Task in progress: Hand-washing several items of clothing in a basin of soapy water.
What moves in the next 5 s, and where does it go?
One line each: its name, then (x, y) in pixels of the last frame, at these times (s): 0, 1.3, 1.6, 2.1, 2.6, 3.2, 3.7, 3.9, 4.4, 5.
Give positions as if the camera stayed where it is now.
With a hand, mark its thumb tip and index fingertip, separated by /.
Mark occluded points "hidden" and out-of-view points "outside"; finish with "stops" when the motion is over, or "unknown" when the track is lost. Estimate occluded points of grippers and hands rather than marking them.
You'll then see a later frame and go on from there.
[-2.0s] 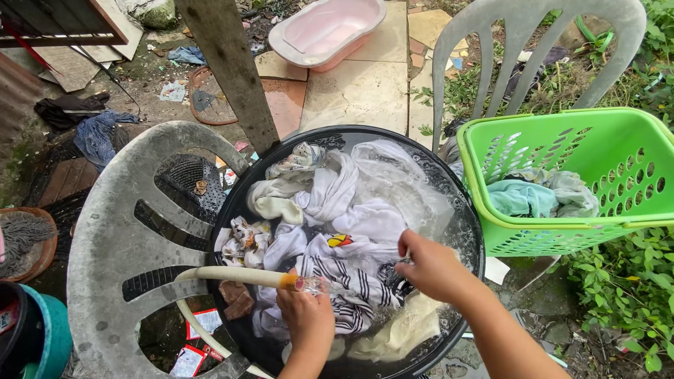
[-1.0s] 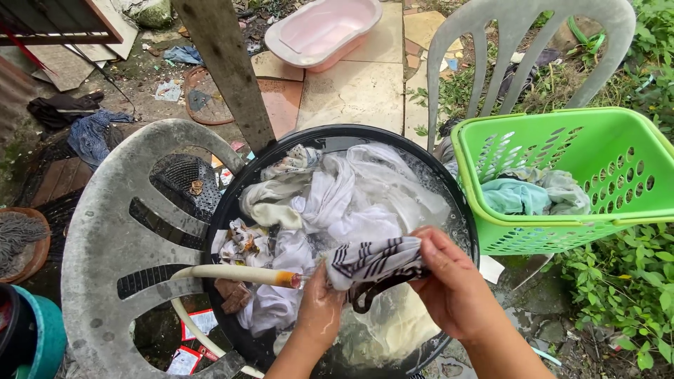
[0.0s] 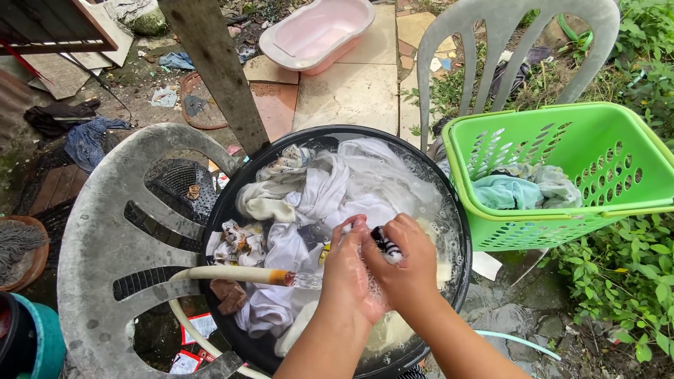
black-and-white striped garment: (385, 246) (526, 166) stops
pale yellow garment: (392, 328) (415, 288) (370, 295) (348, 283) (356, 278) (361, 283) (391, 295) (390, 313) (363, 292) (386, 251)
left hand: (359, 224)/(359, 219) (392, 322)/(385, 315) (316, 269)/(326, 266) (349, 260)/(367, 265) (349, 311)/(339, 263) (353, 302)/(337, 267) (392, 301)/(399, 240) (385, 338)/(423, 269) (348, 276)/(372, 277) (368, 224)/(383, 235)
right hand: (364, 239)/(386, 245) (430, 284)/(422, 259) (419, 292)/(420, 287) (331, 265)/(350, 271) (365, 290)/(378, 271) (368, 258)/(373, 265) (389, 237)/(363, 250) (394, 239)/(367, 248) (389, 237)/(377, 243) (411, 213)/(406, 228)

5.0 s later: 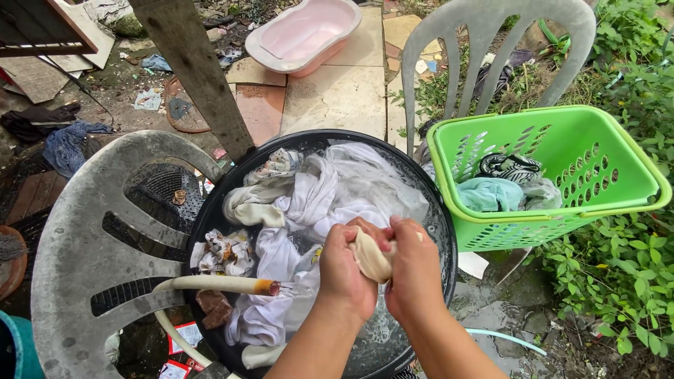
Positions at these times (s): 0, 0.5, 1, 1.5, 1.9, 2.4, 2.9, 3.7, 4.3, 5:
pale yellow garment: (373, 256) (576, 159) (537, 188) stops
small white garment with yellow-red print: (312, 260) (312, 260) (347, 259) (337, 281) (357, 294) (336, 276) (329, 272) (354, 260) (348, 251) (551, 140)
left hand: (353, 229)/(369, 240) (384, 283)/(385, 272) (332, 287)/(327, 277) (334, 260)/(351, 266) (344, 276)/(355, 280) (337, 324)/(332, 284) (351, 297)/(324, 261) (409, 271)/(387, 252) (336, 231)/(364, 229) (374, 292)/(364, 279)
right hand: (396, 217)/(392, 232) (626, 182)/(568, 158) (357, 288)/(352, 248) (326, 270)/(336, 278) (381, 230)/(391, 244) (348, 314)/(347, 299) (335, 262)/(348, 268) (384, 225)/(367, 230) (345, 241)/(358, 246) (602, 178)/(540, 171)

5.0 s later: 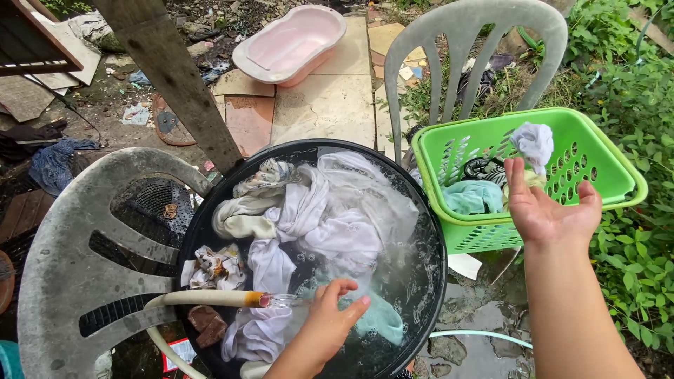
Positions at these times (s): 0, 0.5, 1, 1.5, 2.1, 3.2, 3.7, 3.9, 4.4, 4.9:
small white garment with yellow-red print: (533, 144) (516, 162) stops
white tank top: (256, 333) (260, 337) (301, 350) (341, 315) (332, 299) (339, 305) (363, 284) (361, 284) (325, 231) (333, 224)
white garment with orange-brown cartoon pattern: (214, 268) (214, 268) (251, 321) (279, 330) (322, 344) hidden (320, 347) stops
small brown cloth: (206, 324) (196, 324) hidden hidden hidden (364, 333) stops
left hand: (366, 300)/(356, 288) (271, 309)/(223, 278) (314, 319)/(304, 300) (318, 311)/(313, 287) (333, 277)/(356, 286) (337, 313)/(313, 285) (320, 285)/(322, 291) (294, 257)/(305, 259) (241, 201)/(252, 169) (303, 240)/(258, 169)
right hand: (584, 179)/(525, 174) (360, 255)/(354, 256) (290, 319)/(298, 305) (371, 305)/(372, 278) (323, 275)/(342, 286) (348, 301)/(339, 281) (412, 253)/(394, 221) (436, 235)/(425, 212) (462, 155)/(462, 156) (466, 158)/(460, 144)

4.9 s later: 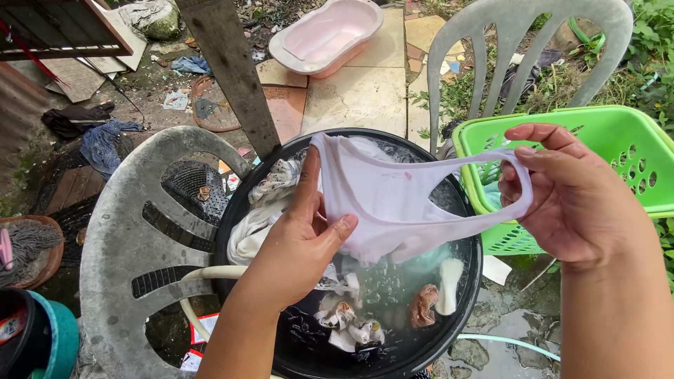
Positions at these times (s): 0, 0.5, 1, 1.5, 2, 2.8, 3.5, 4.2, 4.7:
white tank top: (390, 205) (392, 262) (372, 246) (377, 265) (406, 252) (372, 234) (587, 163) (552, 206) (552, 206)
white garment with orange-brown cartoon pattern: (350, 323) (350, 323) (350, 323) (350, 323) hidden hidden hidden (334, 296) (368, 279)
left hand: (353, 222)/(312, 150) (367, 231)/(335, 193) (369, 272)/(346, 238) (381, 293)/(358, 249) (395, 273)/(394, 214) (345, 221)/(347, 220) (422, 245)/(407, 232) (335, 315)/(332, 310) (371, 274)/(376, 272)
right hand: (527, 149)/(520, 134) (441, 215)/(444, 193) (391, 273)/(374, 240) (377, 262)/(382, 261) (431, 219)/(396, 233) (377, 224)/(386, 241) (620, 180)/(567, 164) (410, 301)/(403, 263) (364, 305)/(355, 282)

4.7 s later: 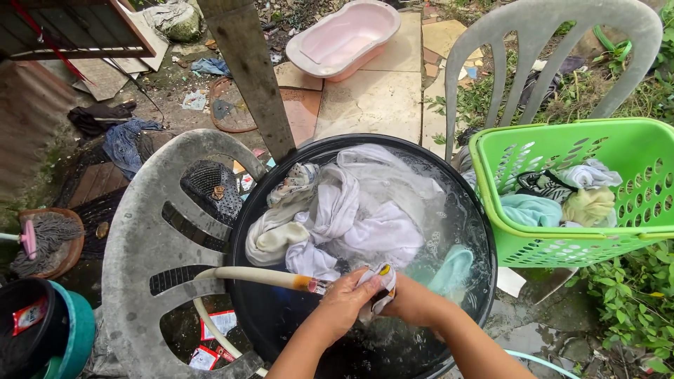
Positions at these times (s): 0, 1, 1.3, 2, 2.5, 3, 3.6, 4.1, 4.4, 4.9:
white garment with orange-brown cartoon pattern: (377, 288) (375, 300) (370, 287) (397, 260) (416, 267) (390, 247) (380, 249) (622, 170) (576, 201) (576, 201)
mint green garment: (452, 272) (452, 272) (452, 272) (452, 272) (452, 272) (452, 272) (452, 272) (452, 272) (452, 272) (409, 269)
left hand: (380, 283)/(385, 281) (343, 294)/(344, 277) (360, 308)/(350, 284) (384, 297)/(370, 266) (416, 274)/(408, 242) (388, 219)/(381, 224) (349, 225)/(370, 236) (434, 276)/(425, 259) (414, 337)/(404, 307) (371, 290)/(366, 287)
right hand: (372, 314)/(364, 290) (422, 271)/(419, 262) (367, 312)/(375, 293) (448, 212)/(406, 232) (440, 227)/(395, 245) (399, 215)/(398, 226) (378, 239)/(394, 250) outside/(650, 179) (488, 228)/(484, 214) (398, 284)/(407, 276)

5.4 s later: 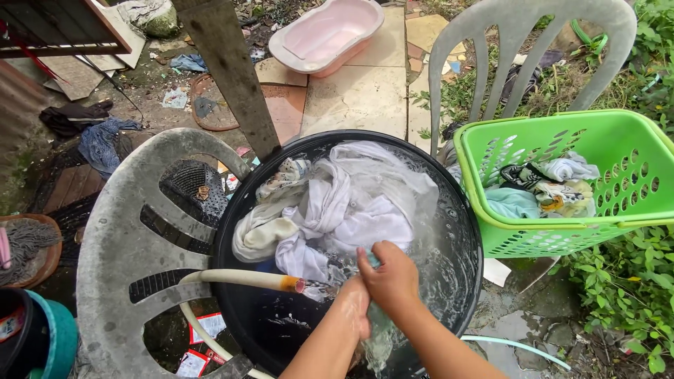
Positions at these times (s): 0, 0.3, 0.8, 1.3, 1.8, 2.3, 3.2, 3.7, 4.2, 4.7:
mint green garment: (371, 265) (386, 273) (365, 278) (398, 262) (367, 260) (381, 264) (579, 177) stops
plain white garment: (371, 226) (371, 226) (371, 226) (371, 226) (371, 226) (371, 226) (374, 226) (375, 274) (389, 270) (399, 271)
left hand: (365, 266)/(386, 278) (354, 272)/(348, 280) (367, 326)/(345, 297) (366, 276)/(358, 250) (354, 258)/(362, 249) (375, 255)/(373, 255) (361, 336)/(354, 307) (359, 284)/(345, 259) (366, 274)/(357, 272) (396, 225)/(385, 224)
right hand: (358, 251)/(376, 258) (428, 230)/(444, 244) (390, 300)/(384, 289) (442, 237)/(440, 234) (370, 242)/(376, 259) (368, 254)/(385, 264) (379, 265)/(371, 225) (367, 253)/(379, 260) (407, 256)/(415, 235) (387, 256)/(397, 252)

